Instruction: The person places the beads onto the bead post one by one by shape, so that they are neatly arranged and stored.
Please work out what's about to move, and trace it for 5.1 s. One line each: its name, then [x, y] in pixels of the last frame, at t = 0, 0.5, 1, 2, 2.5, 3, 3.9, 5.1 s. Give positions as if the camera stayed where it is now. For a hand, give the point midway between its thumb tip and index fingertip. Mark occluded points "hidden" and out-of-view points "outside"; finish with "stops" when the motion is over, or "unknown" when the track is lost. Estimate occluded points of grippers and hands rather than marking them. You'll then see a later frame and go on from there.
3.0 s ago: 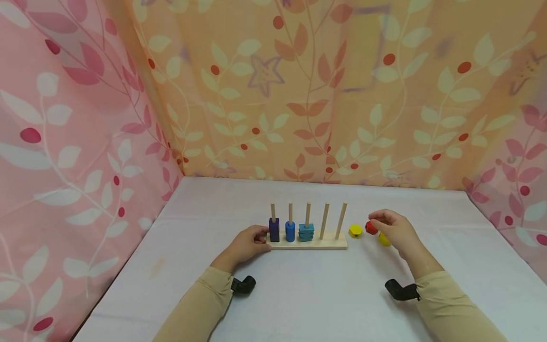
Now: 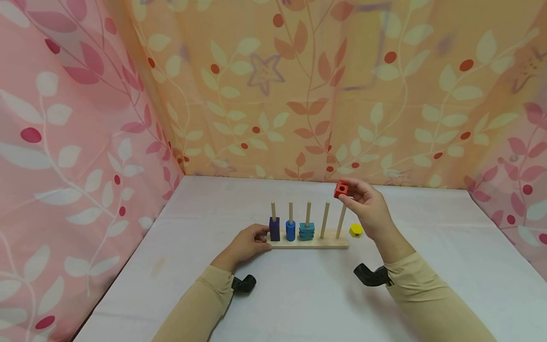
red hexagonal bead: [341, 190] [344, 194] [344, 196] [327, 197] [327, 205] [324, 226] [322, 234] [322, 234]
right hand: [339, 189] [342, 192] [337, 194] [326, 198] [328, 207] [325, 228] [344, 221] [357, 237]

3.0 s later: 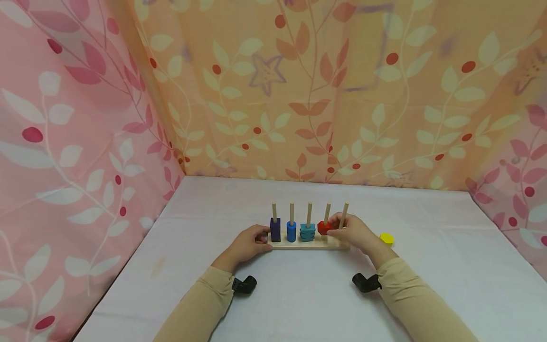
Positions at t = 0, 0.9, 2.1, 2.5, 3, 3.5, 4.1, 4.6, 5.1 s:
yellow hexagonal bead: [357, 232] [357, 232] [357, 235] [357, 237] [360, 218] [364, 195] [341, 194] [335, 199] [333, 198]
right hand: [326, 229] [345, 222] [359, 238] [354, 240] [356, 218] [356, 192] [337, 192] [330, 197] [329, 197]

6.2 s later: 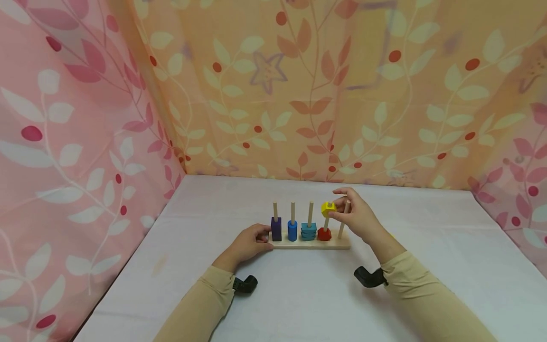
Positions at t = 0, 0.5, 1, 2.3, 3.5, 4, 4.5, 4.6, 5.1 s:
yellow hexagonal bead: [328, 209] [325, 227] stops
yellow hexagonal bead: [387, 241] [387, 241] hidden [387, 245] [370, 224] [361, 205] [341, 195] stops
right hand: [330, 204] [328, 226] [344, 225] [385, 249] [369, 224] [357, 204] [339, 195] stops

